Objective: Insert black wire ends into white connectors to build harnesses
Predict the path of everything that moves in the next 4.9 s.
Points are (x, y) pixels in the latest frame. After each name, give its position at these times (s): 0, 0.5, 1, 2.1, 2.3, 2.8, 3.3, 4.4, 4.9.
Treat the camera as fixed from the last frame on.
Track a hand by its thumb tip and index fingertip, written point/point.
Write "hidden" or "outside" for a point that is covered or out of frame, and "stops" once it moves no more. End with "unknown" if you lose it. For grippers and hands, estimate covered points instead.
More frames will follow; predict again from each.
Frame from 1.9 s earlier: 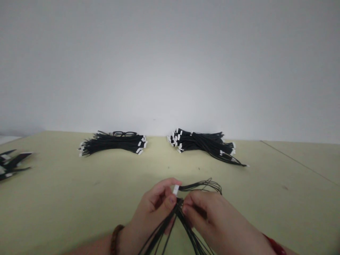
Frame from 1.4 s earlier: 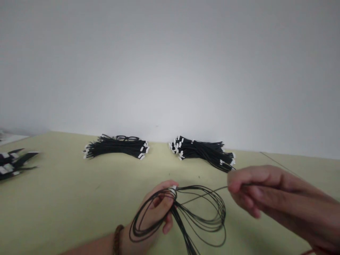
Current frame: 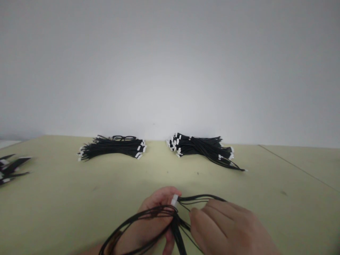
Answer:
black wire harness with white connectors: (175, 215) (179, 217) (176, 209) (174, 210) (176, 216) (177, 219) (177, 219) (177, 213) (174, 207)
left hand: (177, 208)/(179, 197) (179, 208)/(184, 199) (177, 201)/(178, 191) (174, 202)/(174, 189) (178, 210)/(180, 197) (176, 206)/(182, 198) (176, 208)/(181, 200) (178, 206)/(180, 196) (177, 198)/(178, 190)
right hand: (200, 218)/(204, 242) (203, 217)/(193, 231) (193, 231)/(191, 250) (199, 202)/(193, 201) (193, 210)/(195, 228) (194, 213)/(199, 240) (197, 213)/(198, 239) (201, 205)/(199, 218) (191, 223)/(188, 241)

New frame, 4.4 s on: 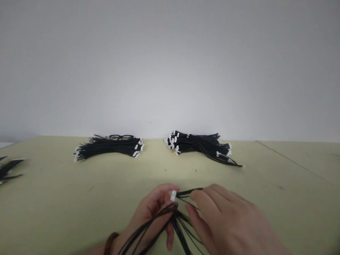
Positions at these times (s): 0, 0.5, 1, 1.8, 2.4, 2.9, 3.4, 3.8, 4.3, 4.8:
black wire harness with white connectors: (175, 211) (172, 205) (173, 205) (172, 205) (175, 209) (172, 204) (170, 207) (171, 209) (172, 210) (174, 213)
left hand: (175, 203)/(178, 193) (175, 196)/(176, 188) (175, 197)/(177, 187) (174, 200)/(174, 188) (173, 201)/(176, 190) (174, 195)/(172, 186) (171, 197)/(170, 185) (170, 206)/(171, 189) (176, 203)/(173, 189) (176, 204)/(179, 195)
right hand: (199, 202)/(197, 215) (189, 220)/(186, 238) (184, 214)/(183, 235) (189, 221)/(178, 242) (182, 220)/(176, 232) (219, 210)/(218, 222) (203, 206)/(207, 215) (197, 204)/(197, 217) (201, 212)/(195, 229) (195, 212)/(185, 220)

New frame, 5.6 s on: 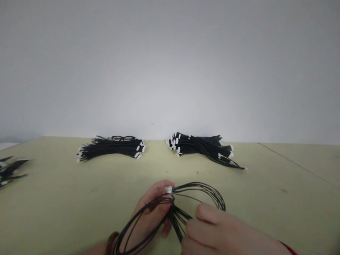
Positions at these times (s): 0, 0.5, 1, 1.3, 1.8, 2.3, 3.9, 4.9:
black wire harness with white connectors: (172, 205) (172, 206) (170, 209) (170, 209) (170, 210) (175, 215) (172, 206) (172, 206)
left hand: (174, 198)/(172, 187) (173, 200)/(172, 188) (172, 204)/(169, 189) (172, 203)/(169, 188) (174, 203)/(171, 189) (171, 207)/(176, 196) (176, 199)/(174, 188) (172, 196)/(172, 187)
right hand: (180, 253)/outside (266, 153)/(266, 155) (206, 215)/(207, 227) (210, 215)/(207, 228) (211, 216)/(210, 230) (199, 209)/(194, 225) (195, 236)/(192, 251) (182, 219)/(176, 226)

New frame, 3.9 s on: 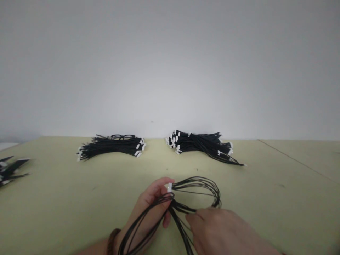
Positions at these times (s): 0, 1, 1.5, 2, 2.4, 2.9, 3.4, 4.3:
black wire harness with white connectors: (172, 203) (172, 202) (170, 201) (175, 207) (175, 206) (173, 201) (174, 208) (174, 211)
left hand: (176, 196)/(174, 186) (171, 193)/(171, 185) (167, 195)/(169, 183) (175, 198)/(177, 190) (178, 199)/(178, 191) (175, 195)/(173, 184) (171, 200)/(176, 192) (169, 205)/(175, 195)
right hand: (194, 231)/(191, 245) (181, 215)/(176, 221) (181, 223)/(176, 239) (184, 221)/(182, 235) (189, 225)/(185, 233) (246, 170)/(241, 177) (201, 214)/(208, 234) (193, 209)/(203, 232)

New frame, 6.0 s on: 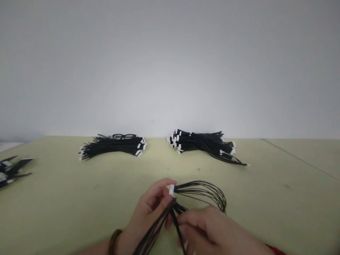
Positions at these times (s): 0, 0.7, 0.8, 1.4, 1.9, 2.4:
black wire harness with white connectors: (174, 203) (172, 200) (173, 202) (173, 209) stops
left hand: (174, 195)/(175, 185) (175, 192)/(175, 182) (174, 192)/(175, 182) (167, 200)/(173, 190) (167, 205)/(172, 192) (168, 206)/(173, 194)
right hand: (187, 224)/(184, 246) (216, 209)/(214, 224) (227, 181)/(229, 195) (210, 233)/(216, 242) (211, 225)/(216, 236) (208, 224)/(212, 238)

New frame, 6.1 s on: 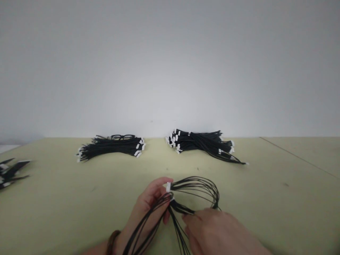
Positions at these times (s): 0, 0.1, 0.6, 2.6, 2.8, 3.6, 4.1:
black wire harness with white connectors: (171, 200) (171, 202) (170, 200) (175, 219) (177, 223) (171, 204) (172, 205)
left hand: (175, 193)/(173, 183) (174, 195)/(172, 182) (173, 194)/(169, 181) (173, 213)/(175, 201) (173, 215)/(177, 206) (167, 196)/(168, 185) (169, 198)/(171, 187)
right hand: (195, 232)/(188, 240) (184, 222)/(181, 239) (190, 227)/(177, 221) unknown

